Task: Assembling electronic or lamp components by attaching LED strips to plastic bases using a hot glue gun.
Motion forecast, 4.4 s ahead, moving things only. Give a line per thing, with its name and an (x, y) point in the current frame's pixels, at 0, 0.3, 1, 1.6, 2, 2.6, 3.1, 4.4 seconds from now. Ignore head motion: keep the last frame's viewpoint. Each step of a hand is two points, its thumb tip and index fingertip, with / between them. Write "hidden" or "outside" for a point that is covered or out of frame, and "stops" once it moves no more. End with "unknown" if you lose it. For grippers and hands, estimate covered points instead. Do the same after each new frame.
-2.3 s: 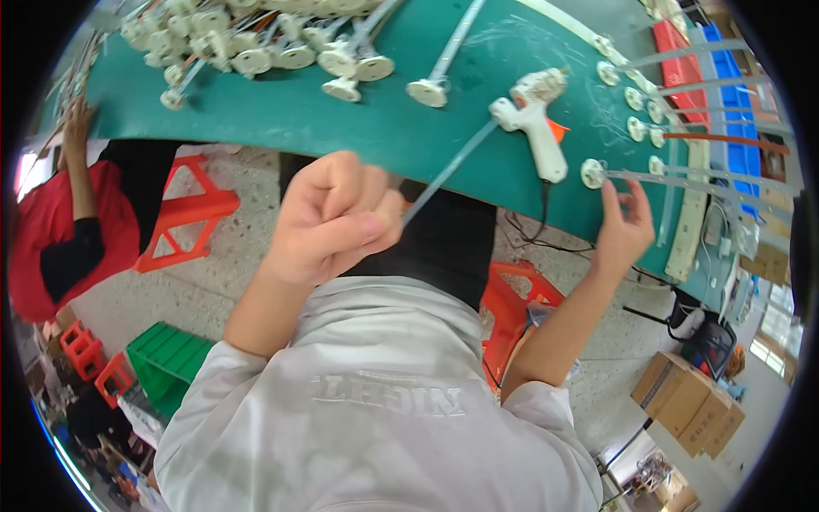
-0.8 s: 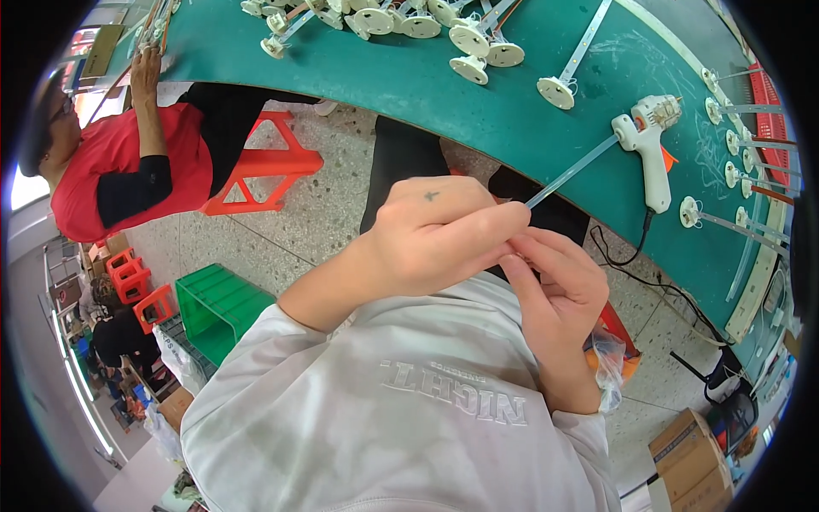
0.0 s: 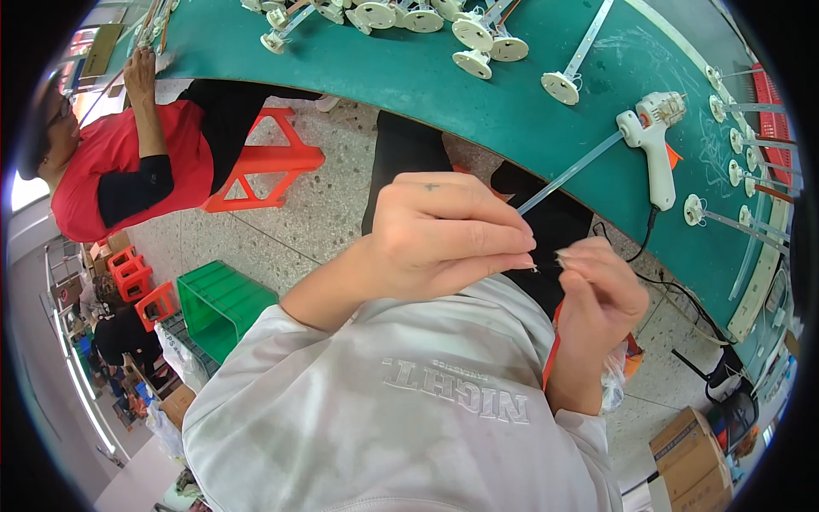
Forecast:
LED strip on round white base: (731, 224) (731, 224) (731, 224) (731, 224) (731, 224) (731, 224) (731, 224) (744, 273)
left hand: (518, 261)/(526, 239) (519, 256)/(523, 241) (518, 259)/(538, 259) (506, 234)/(521, 230) (571, 266)/(601, 237) (608, 270)/(645, 259) (612, 275)/(646, 263) (502, 208)/(517, 187)
right hand: (556, 275)/(567, 260) (521, 275)/(534, 246) (580, 293)/(592, 292) (643, 333)/(648, 322) (663, 342)/(693, 285) (632, 347)/(680, 278) (656, 346)/(679, 262) (734, 235)/(732, 231)

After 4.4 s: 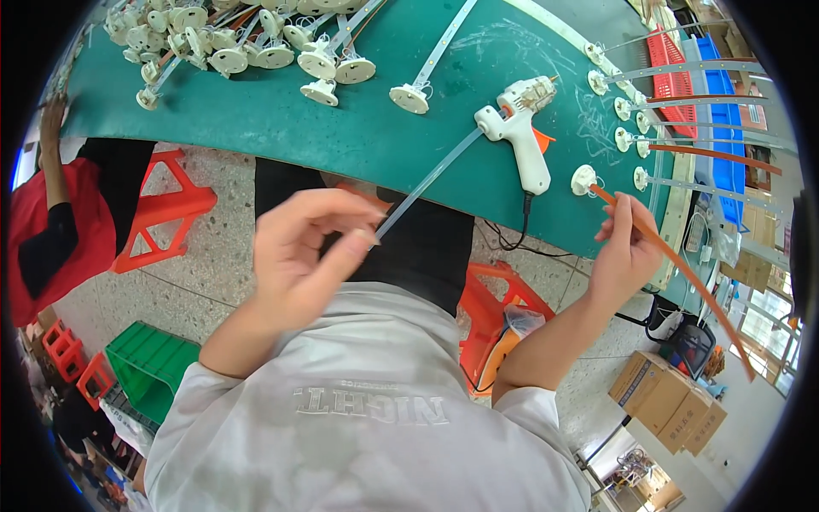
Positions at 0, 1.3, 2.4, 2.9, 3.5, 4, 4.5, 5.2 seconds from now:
white hot glue gun: (521, 125) (521, 123) (491, 309) (475, 309) (470, 308) (465, 309) (455, 296) (530, 141)
LED strip on round white base: (646, 232) (498, 191) (445, 180) (438, 196) (433, 195) (422, 179) (375, 130) (518, 98)
left hand: (356, 233)/(366, 211) (398, 253)/(440, 203) (350, 253)/(333, 157) (347, 261)/(331, 169) (337, 264)/(323, 165) (335, 264)/(318, 161) (313, 220)/(292, 140) (342, 150)/(403, 138)
right hand: (627, 199)/(625, 195) (511, 164)/(544, 131) (443, 341)/(440, 322) (427, 345)/(429, 331) (429, 345)/(431, 328) (422, 342)/(415, 323) (443, 309)/(453, 278) (548, 191)/(580, 152)

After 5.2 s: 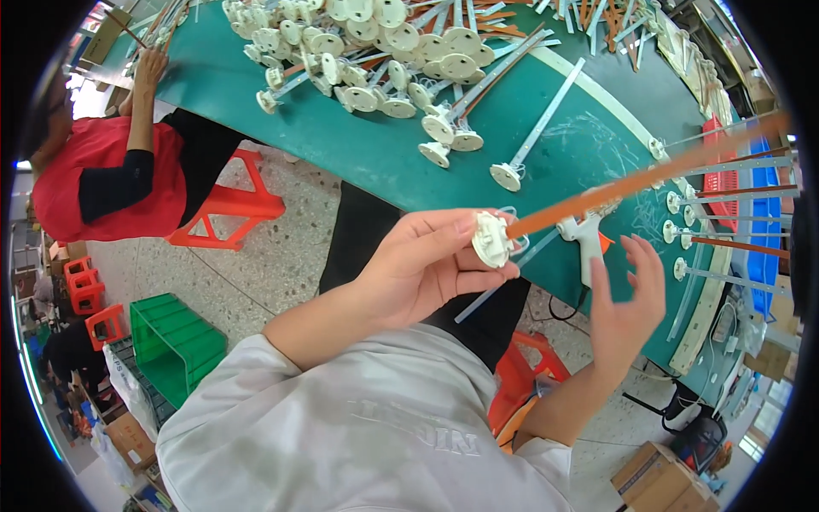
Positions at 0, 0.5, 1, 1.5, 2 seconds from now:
LED strip on round white base: (589, 200) (646, 329) (709, 301) (704, 269) (711, 272)
left hand: (455, 214)/(496, 212) (540, 273)/(561, 299) (486, 291)/(510, 282) (456, 279)/(468, 282) (481, 251)/(491, 223)
right hand: (596, 271)/(626, 241) (575, 322)/(597, 303) (678, 279)/(688, 277) (674, 255)/(681, 256) (668, 308)/(677, 315)

